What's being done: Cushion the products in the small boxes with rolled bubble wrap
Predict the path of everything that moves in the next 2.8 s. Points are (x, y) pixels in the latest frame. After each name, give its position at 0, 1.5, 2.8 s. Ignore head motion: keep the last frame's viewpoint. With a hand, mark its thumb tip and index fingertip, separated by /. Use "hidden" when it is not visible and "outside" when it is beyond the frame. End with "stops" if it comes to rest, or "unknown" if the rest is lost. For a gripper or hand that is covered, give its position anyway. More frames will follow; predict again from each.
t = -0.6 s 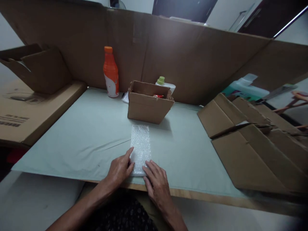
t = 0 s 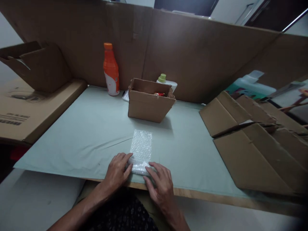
bubble wrap strip: (141, 157) (135, 164) (194, 124)
small cardboard box with red snack packet: (150, 102) (150, 102) (148, 123)
left hand: (130, 163)/(133, 154) (135, 160)/(129, 147) (127, 128)/(135, 127)
right hand: (148, 173)/(144, 166) (140, 169)/(138, 162) (182, 126)/(180, 120)

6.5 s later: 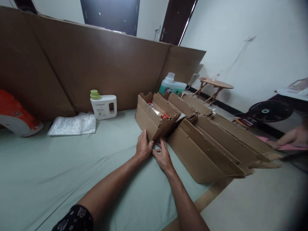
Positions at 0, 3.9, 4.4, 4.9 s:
bubble wrap strip: (73, 124) (72, 121) (72, 120) (80, 108)
right hand: (152, 148)/(158, 136) (85, 115)/(84, 117) (82, 120)/(85, 116) (99, 109)/(98, 112)

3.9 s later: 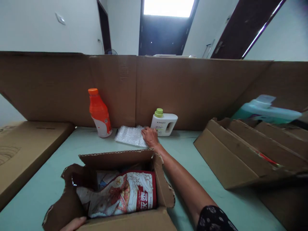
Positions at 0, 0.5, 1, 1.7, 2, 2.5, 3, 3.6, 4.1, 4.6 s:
small cardboard box with white and red pouch: hidden hidden hidden (133, 180) (133, 180) (133, 180) (133, 180) (135, 169) (138, 159) (138, 159)
bubble wrap strip: (132, 135) (132, 135) (152, 129) outside outside outside outside outside outside outside
right hand: (142, 132)/(141, 133) (140, 136)/(142, 132) (171, 134)/(166, 135) outside outside outside outside (155, 183)/(155, 172) outside/(137, 210) outside/(201, 221)

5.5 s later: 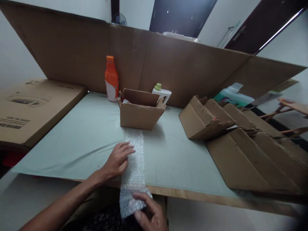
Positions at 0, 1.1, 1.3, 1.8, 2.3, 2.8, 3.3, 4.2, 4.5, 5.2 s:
small cardboard box with white and red pouch: (141, 111) (141, 111) (141, 111) (141, 111) (141, 111) (141, 111) (141, 111) (142, 106) (142, 104) (119, 126)
bubble wrap strip: (134, 172) (131, 157) (131, 159) (132, 162) (131, 165) (129, 166) (148, 165) (138, 117) (133, 121) (117, 134)
left hand: (127, 157)/(135, 149) (125, 177)/(129, 164) (123, 170)/(125, 160) (123, 170)/(127, 162) (125, 166)/(126, 155) (123, 159)/(119, 149) (136, 139)/(135, 120) (130, 115)/(135, 115) (124, 113)/(121, 99) (108, 132)/(103, 125)

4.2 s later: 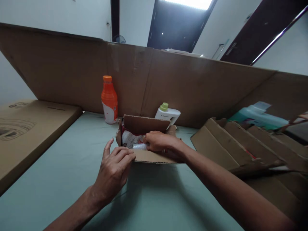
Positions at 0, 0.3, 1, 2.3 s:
small cardboard box with white and red pouch: (147, 141) (147, 141) (112, 181) outside
bubble wrap strip: (141, 147) (135, 156) (111, 191) hidden
left hand: (129, 158)/(137, 157) (121, 155)/(116, 137) (94, 195)/(89, 174) outside/(237, 217)
right hand: (149, 147)/(146, 149) (174, 136)/(171, 133) (147, 201)/(149, 176) outside

